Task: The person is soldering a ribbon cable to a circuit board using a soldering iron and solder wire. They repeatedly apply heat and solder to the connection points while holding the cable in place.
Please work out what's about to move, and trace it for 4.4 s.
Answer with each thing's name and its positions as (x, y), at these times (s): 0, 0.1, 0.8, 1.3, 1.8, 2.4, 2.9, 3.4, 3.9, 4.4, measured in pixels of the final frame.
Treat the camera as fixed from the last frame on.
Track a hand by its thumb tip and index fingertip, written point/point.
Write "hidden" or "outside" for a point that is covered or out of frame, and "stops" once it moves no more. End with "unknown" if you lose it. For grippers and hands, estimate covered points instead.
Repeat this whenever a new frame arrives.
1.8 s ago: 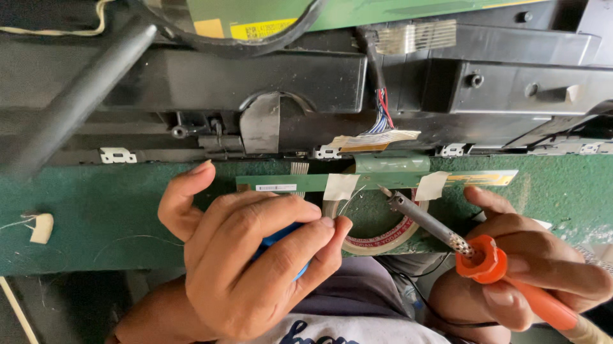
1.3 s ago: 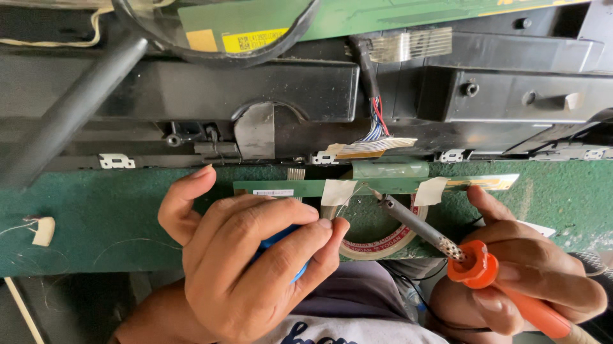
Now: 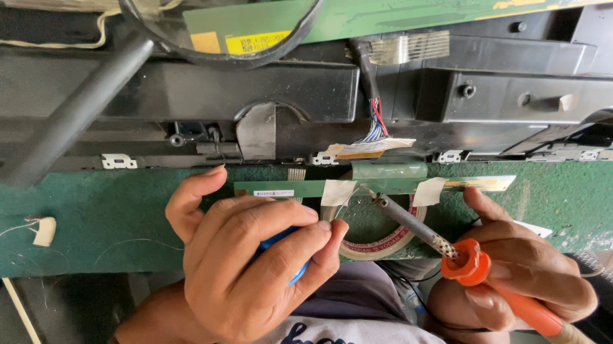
orange-handled soldering iron: (466, 263) (467, 263) (476, 274) outside (324, 310) (345, 314) outside (479, 267) (470, 270) (468, 271)
blue spool of solder wire: (283, 248) (283, 249) (282, 254) outside outside outside outside (266, 288) (281, 279) (286, 275)
left hand: (337, 219)/(324, 231) (338, 219)/(323, 232) (336, 221)/(323, 235) (196, 329)/(177, 326) outside (204, 327)/outside outside (320, 253)/(292, 268) (328, 219)/(310, 244) (331, 218)/(311, 245)
right hand: (485, 281)/(502, 273) (485, 281)/(496, 272) (502, 291)/(523, 287) outside (343, 309)/(344, 311) (371, 324)/(368, 321) outside (494, 296)/(525, 289) (494, 285)/(513, 288) (492, 284)/(512, 284)

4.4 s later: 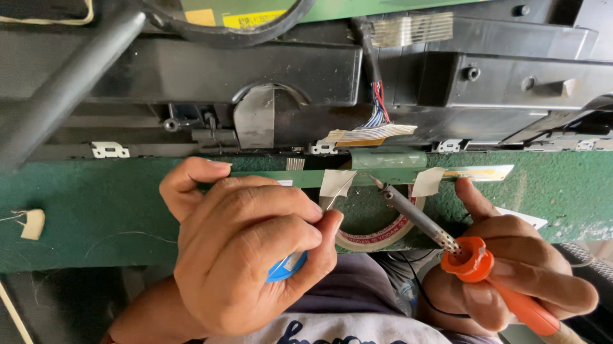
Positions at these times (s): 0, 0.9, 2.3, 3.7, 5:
orange-handled soldering iron: (467, 259) (464, 257) (465, 257) (494, 268) (501, 272)
blue spool of solder wire: (285, 264) (289, 263) (289, 263) outside (93, 235)
right hand: (492, 271)/(511, 271) (484, 275)/(504, 269) (485, 274)/(505, 271) (516, 303)/(530, 276) (509, 298)/(524, 275)

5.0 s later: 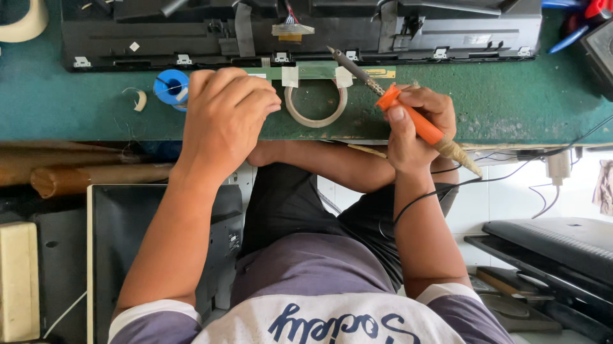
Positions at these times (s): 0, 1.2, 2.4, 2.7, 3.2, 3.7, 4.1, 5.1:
orange-handled soldering iron: (390, 98) (351, 78) (360, 74) (342, 74) (370, 62) (404, 96) (390, 97) (392, 113)
left hand: (273, 93)/(272, 106) (309, 125)/(302, 117) (298, 106)/(299, 102) (306, 107)/(306, 101) (292, 83)/(294, 89) (289, 71)/(280, 85) (290, 68)/(283, 84) (294, 68)/(291, 81)
right hand: (398, 110)/(409, 104) (323, 115)/(355, 103) (335, 106)/(352, 101) (319, 109)/(336, 98) (345, 94)/(368, 85) (413, 102)/(436, 99) (400, 90)/(415, 94) (400, 113)/(413, 110)

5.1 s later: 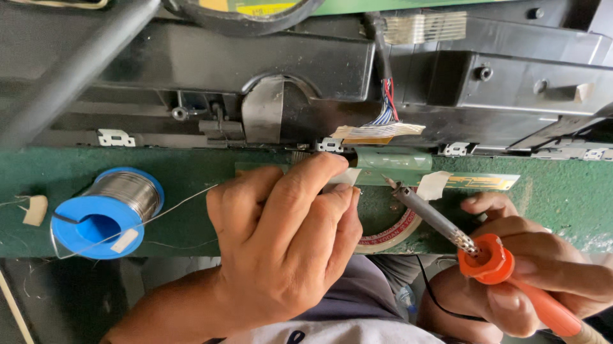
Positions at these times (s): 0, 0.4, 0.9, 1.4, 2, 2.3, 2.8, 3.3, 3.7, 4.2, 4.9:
orange-handled soldering iron: (486, 259) (484, 258) (489, 274) (468, 316) (419, 311) (542, 287) (506, 257) (482, 262) (477, 260) stops
left hand: (349, 192)/(336, 206) (351, 194)/(336, 208) (350, 206)/(338, 218) (359, 341)/(341, 329) outside/(349, 333) (362, 320)/(348, 311) (348, 203)/(337, 231) (342, 196)/(341, 208) (343, 192)/(342, 201) stops
right hand: (504, 276)/(527, 278) (512, 270)/(523, 274) (519, 310)/(541, 293) (415, 326)/outside (392, 333)/outside (466, 333)/(529, 332) (524, 292)/(555, 281) (502, 273)/(525, 282) (500, 274)/(522, 278) (498, 274)/(521, 278) (494, 276)/(517, 276)

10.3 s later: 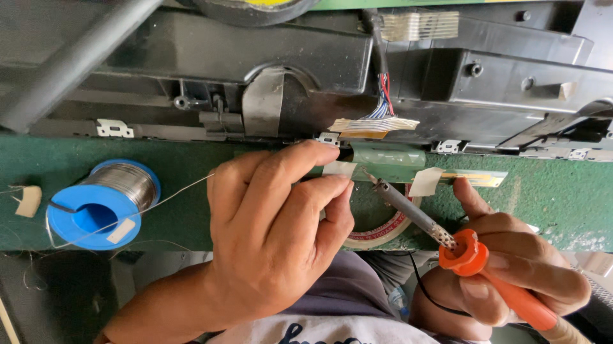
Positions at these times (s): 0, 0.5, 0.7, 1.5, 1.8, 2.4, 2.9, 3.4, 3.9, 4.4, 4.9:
left hand: (340, 178)/(332, 190) (338, 176)/(332, 191) (340, 179)/(332, 190) (338, 177)/(333, 189) (341, 179)/(332, 188) (340, 180)/(334, 188) (338, 175)/(334, 187) (336, 176)/(335, 186) (338, 177)/(336, 186) (341, 178)/(337, 186) (360, 196)/(350, 190)
right hand: (479, 274)/(502, 270) (476, 275)/(500, 267) (475, 278)/(498, 267) (476, 275)/(499, 267) (474, 277)/(497, 266) (477, 277)/(499, 267) (479, 274)/(501, 268) (477, 276)/(500, 267) (491, 266)/(511, 271) (490, 270)/(509, 272) (490, 265)/(509, 271)

